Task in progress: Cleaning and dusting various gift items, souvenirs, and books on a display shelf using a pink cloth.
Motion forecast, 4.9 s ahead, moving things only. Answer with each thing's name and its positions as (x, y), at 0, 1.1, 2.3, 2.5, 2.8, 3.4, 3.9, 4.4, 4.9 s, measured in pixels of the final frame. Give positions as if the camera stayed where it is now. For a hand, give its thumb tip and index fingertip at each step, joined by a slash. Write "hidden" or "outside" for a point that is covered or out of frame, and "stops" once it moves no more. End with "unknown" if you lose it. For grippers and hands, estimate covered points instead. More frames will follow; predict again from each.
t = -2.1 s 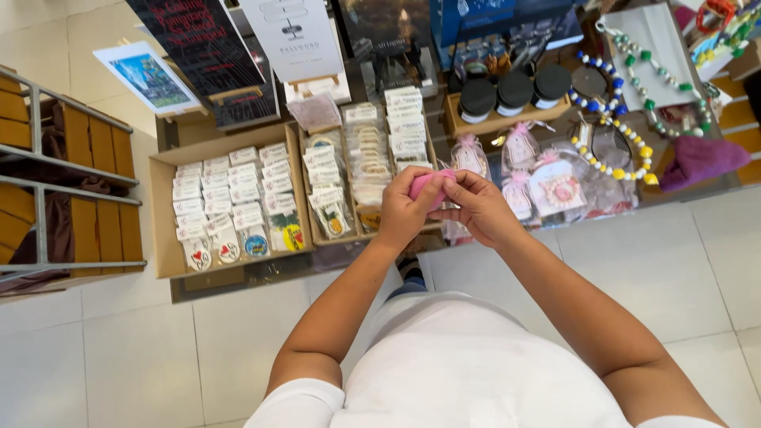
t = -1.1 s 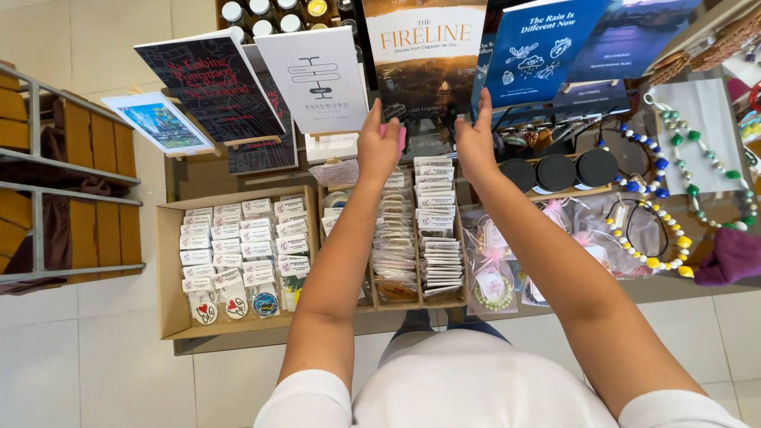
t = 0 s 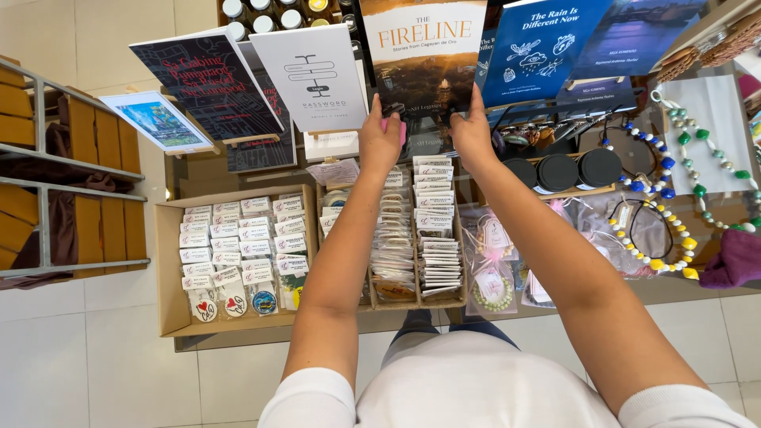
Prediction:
pink cloth: (396, 131) (393, 143) (533, 223) (553, 234) (556, 240) (572, 263) (566, 263) (591, 274) (604, 276)
The Fireline book: (424, 65) (423, 50) (449, 96) stops
pink organza pouch with dark bracelet: (546, 268) (546, 268) (546, 268) (546, 268) (546, 268) (546, 268) (546, 268) (555, 265) (568, 261)
left hand: (395, 114)/(376, 94) (394, 127)/(373, 101) (550, 208)/(540, 184) (567, 211)/(563, 197) (566, 241)/(562, 230) (581, 261)/(566, 257) (573, 261)/(552, 256) (599, 272)/(590, 263) (619, 273)/(606, 262)
right hand: (452, 116)/(473, 81) (451, 128)/(481, 96) (576, 222)/(574, 192) (598, 228)/(591, 202) (609, 244)/(601, 224) (605, 264)/(601, 262) (591, 274)/(583, 263) (592, 277)/(586, 262) (604, 267)/(596, 266)

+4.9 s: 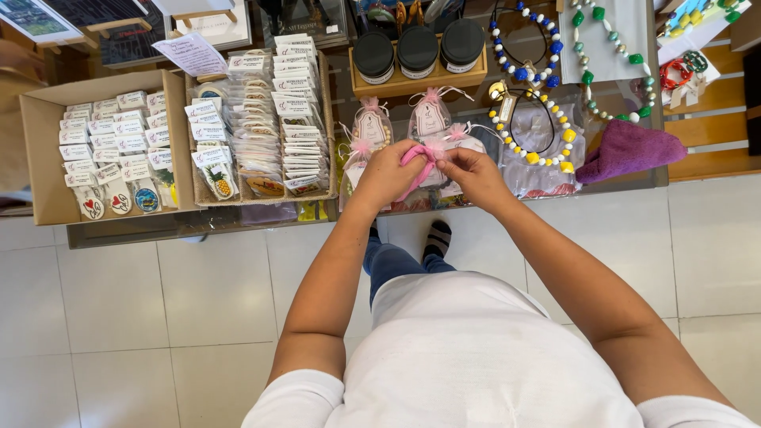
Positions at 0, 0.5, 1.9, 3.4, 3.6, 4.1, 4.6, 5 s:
pink cloth: (417, 164) (416, 147) (462, 152) (441, 195) (440, 198) (495, 177) (533, 112) (545, 131)
pink organza pouch with dark bracelet: (435, 170) (449, 149) (458, 115) (451, 145) (446, 149) (485, 126) (538, 111) (548, 95)
left hand: (425, 160)/(424, 152) (423, 133)/(418, 125) (445, 166)/(462, 140) (425, 210)/(442, 189) (423, 212)/(439, 191) (474, 195)/(496, 168) (524, 131)/(538, 93) (529, 150)/(549, 120)
right hand: (440, 164)/(437, 166) (468, 140)/(460, 142) (485, 118)/(467, 116) (475, 151)/(455, 148) (471, 155)/(452, 151) (513, 129)/(494, 128) (570, 105)/(549, 104) (581, 88)/(557, 87)

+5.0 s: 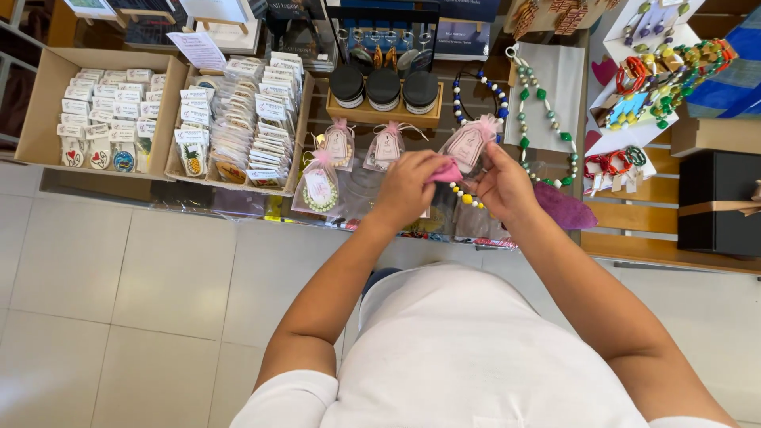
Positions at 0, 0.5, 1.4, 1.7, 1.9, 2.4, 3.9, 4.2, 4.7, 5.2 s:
pink cloth: (446, 171) (423, 161) (264, 174) (267, 203) (272, 203) (328, 213) (409, 176) (386, 170) (336, 121) (324, 117)
pink organza pouch with dark bracelet: (468, 145) (458, 157) (367, 177) (353, 189) (345, 188) (354, 189) stops
left hand: (433, 185)/(449, 162) (418, 177)/(430, 148) (258, 152)/(261, 162) (269, 187)/(268, 182) (274, 189)/(280, 184) (322, 207)/(339, 197) (396, 189)/(409, 169) (373, 185)/(386, 164) (335, 132)/(338, 113) (320, 124)/(325, 106)
right hand: (493, 145)/(476, 140) (482, 151)/(461, 147) (368, 174)/(368, 170) (353, 192)/(360, 182) (349, 195)/(361, 182) (398, 189)/(425, 169) (435, 175)/(432, 170) (426, 178)/(427, 168) (404, 147)/(409, 136) (373, 149)/(387, 150)

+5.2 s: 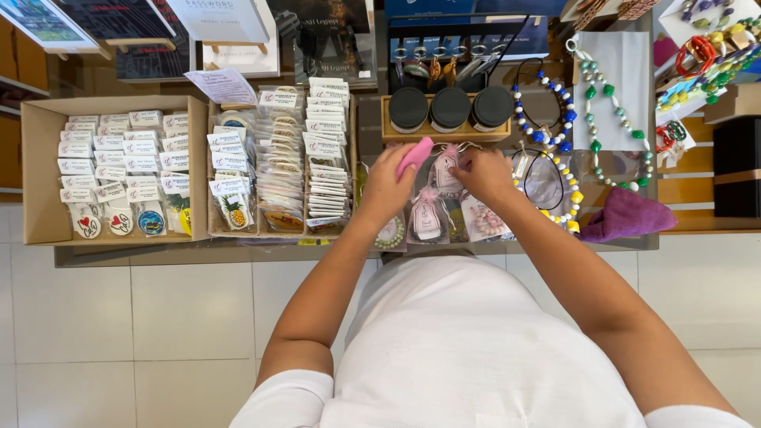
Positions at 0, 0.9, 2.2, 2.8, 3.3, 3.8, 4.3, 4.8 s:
pink cloth: (415, 157) (342, 163) (460, 185) (586, 207) (569, 216) (567, 214) (558, 193) (578, 178)
yellow and white bead necklace: (547, 188) (547, 188) (547, 187) (548, 186) (540, 186) (545, 188) (562, 192) (581, 197)
left hand: (412, 166)/(414, 144) (341, 170)/(338, 146) (457, 194)/(462, 168) (588, 221)/(585, 190) (572, 227)/(564, 203) (570, 226)/(562, 201) (562, 205)/(552, 180) (562, 185)/(578, 173)
right hand: (451, 173)/(463, 169) (399, 171)/(407, 154) (562, 188)/(568, 183) (586, 184)/(598, 175) (586, 186)/(595, 174) (566, 174)/(562, 151) (605, 169)/(601, 162) (643, 179)/(643, 176)

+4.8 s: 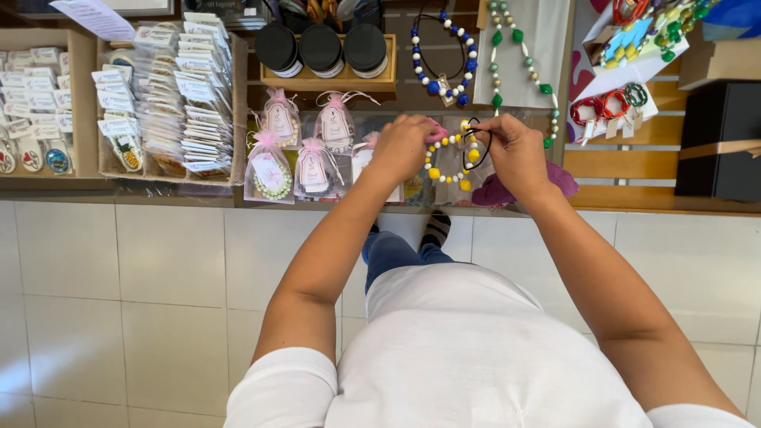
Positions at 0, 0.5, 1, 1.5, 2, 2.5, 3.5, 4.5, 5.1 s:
pink cloth: (435, 133) (453, 120) (423, 125) (410, 169) (405, 171) (398, 172) (417, 144) (423, 126) (437, 201)
yellow and white bead necklace: (453, 157) (454, 155) (449, 157) (443, 153) (444, 153) (443, 151) (432, 146) (425, 139) (418, 140)
purple cloth: (541, 185) (541, 185) (541, 185) (541, 185) (541, 185) (541, 185) (541, 185) (541, 185) (523, 186)
left hand: (417, 140)/(436, 127) (437, 137)/(458, 120) (415, 140)/(425, 123) (400, 182)/(409, 162) (397, 183)/(404, 164) (390, 182)/(397, 163) (407, 156)/(414, 146) (411, 142)/(423, 117) (420, 224)/(434, 210)
right hand: (481, 133)/(480, 129) (483, 135)/(484, 131) (472, 126)/(473, 123) (447, 120)/(449, 104) (438, 153)/(444, 147) (446, 170)/(441, 163) (436, 184)/(430, 171) (435, 183)/(423, 166) (471, 224)/(477, 191)

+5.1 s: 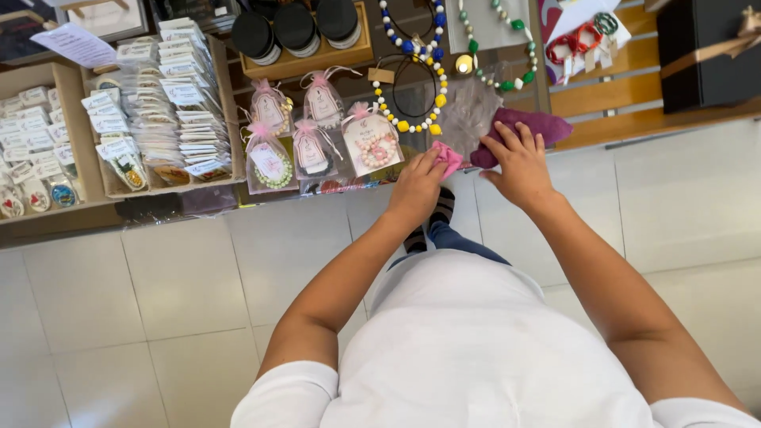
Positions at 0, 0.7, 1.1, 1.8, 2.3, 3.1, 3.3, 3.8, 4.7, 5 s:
pink cloth: (446, 157) (468, 97) (475, 108) (504, 129) (476, 128) (489, 104) (489, 94) (540, 74) (485, 66) (479, 74)
purple cloth: (526, 133) (534, 140) (562, 134) (592, 118) (513, 143) stops
green and white bead necklace: (497, 33) (497, 33) (497, 33) (497, 33) (497, 33) (499, 24) (500, 12) outside (501, 25) (496, 28)
left hand: (434, 184)/(445, 166) (467, 110)/(467, 99) (478, 125)/(473, 113) (500, 154)/(506, 134) (470, 148)/(473, 127) (481, 122)/(485, 104) (481, 112)/(485, 95) (525, 88)/(533, 77) (476, 79)/(478, 63) (473, 85)/(474, 68)
right hand: (483, 175)/(483, 140) (520, 169)/(498, 161) (559, 147)/(536, 139) (594, 119)/(572, 103) (523, 153)/(507, 127) (526, 98)/(523, 83) (534, 69)/(531, 55) (555, 24)/(549, 7) (523, 105)/(512, 93) (518, 105)/(508, 92)

